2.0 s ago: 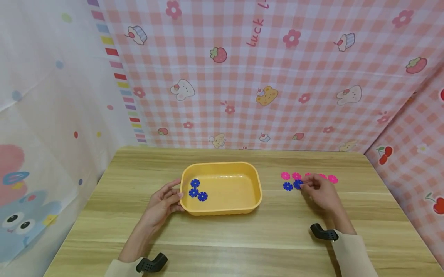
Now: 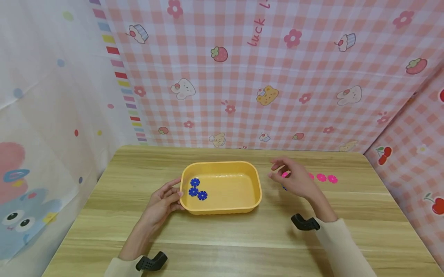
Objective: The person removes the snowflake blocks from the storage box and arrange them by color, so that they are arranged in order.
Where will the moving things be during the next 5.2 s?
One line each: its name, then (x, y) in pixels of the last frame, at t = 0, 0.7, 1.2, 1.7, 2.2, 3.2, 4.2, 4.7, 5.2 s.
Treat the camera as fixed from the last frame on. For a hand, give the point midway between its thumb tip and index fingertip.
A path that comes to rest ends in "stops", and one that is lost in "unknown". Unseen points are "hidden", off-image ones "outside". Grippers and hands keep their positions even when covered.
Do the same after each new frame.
blue snowflake block: (202, 195) (202, 195) (202, 195) (202, 195) (202, 195) (205, 197) (225, 185) (247, 178) (272, 177)
right hand: (266, 167) (240, 171) (222, 177) (208, 186) (203, 192) (208, 192) (228, 182) (249, 176) (273, 176)

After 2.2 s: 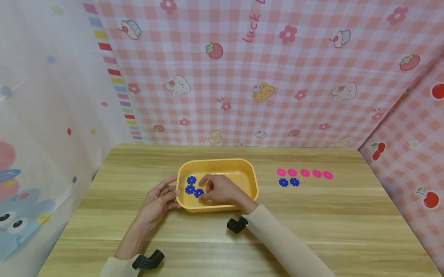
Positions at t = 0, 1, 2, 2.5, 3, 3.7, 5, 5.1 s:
blue snowflake block: (198, 193) (201, 195) (221, 183) (243, 176) (268, 174) (297, 174) (306, 182) (306, 182)
right hand: (199, 190) (204, 190) (225, 180) (246, 174) (269, 173) (297, 172) (305, 180) (304, 178)

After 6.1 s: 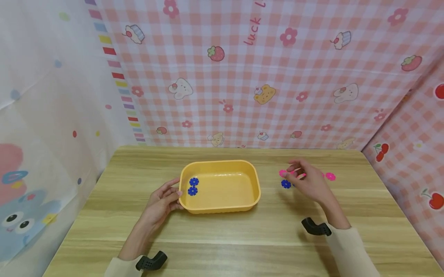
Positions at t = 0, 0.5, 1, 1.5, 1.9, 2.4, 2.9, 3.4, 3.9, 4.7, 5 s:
blue snowflake block: (192, 192) (192, 192) (192, 192) (192, 192) (192, 192) (192, 192) (192, 190) (194, 193) (195, 193) (206, 188) (213, 184)
right hand: (281, 167) (263, 165) (243, 166) (225, 167) (213, 172) (200, 180) (193, 187) (195, 190) (198, 190) (209, 185) (215, 182)

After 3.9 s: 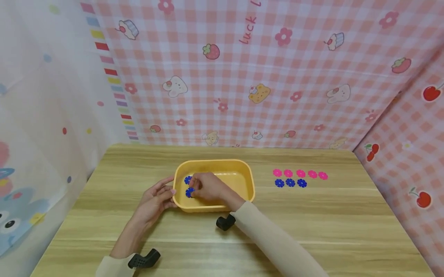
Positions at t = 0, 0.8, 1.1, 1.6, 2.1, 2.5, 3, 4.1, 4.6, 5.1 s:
blue snowflake block: (189, 192) (201, 187) (207, 183) (224, 176) (243, 171) (260, 171) (279, 172) (312, 180) (314, 183) (314, 184)
right hand: (192, 189) (204, 184) (210, 181) (224, 174) (243, 170) (258, 170) (277, 170) (309, 178) (313, 182) (309, 173)

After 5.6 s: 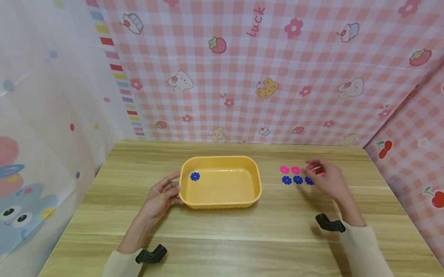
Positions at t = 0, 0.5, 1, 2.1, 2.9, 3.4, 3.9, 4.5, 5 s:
blue snowflake block: (195, 176) (195, 176) (195, 176) (195, 176) (195, 180) (195, 188) (195, 190) (196, 189) (206, 184)
right hand: (300, 164) (277, 160) (252, 161) (207, 171) (195, 179) (197, 187) (198, 188) (200, 186) (209, 181)

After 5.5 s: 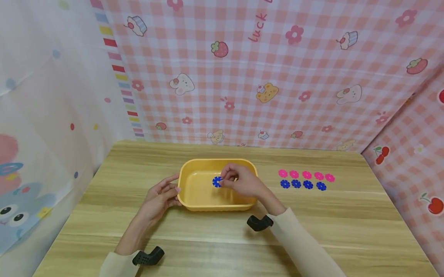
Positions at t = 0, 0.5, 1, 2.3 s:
blue snowflake block: (217, 182) (237, 177) (262, 174) (326, 180)
right hand: (220, 180) (239, 175) (262, 172) (323, 178)

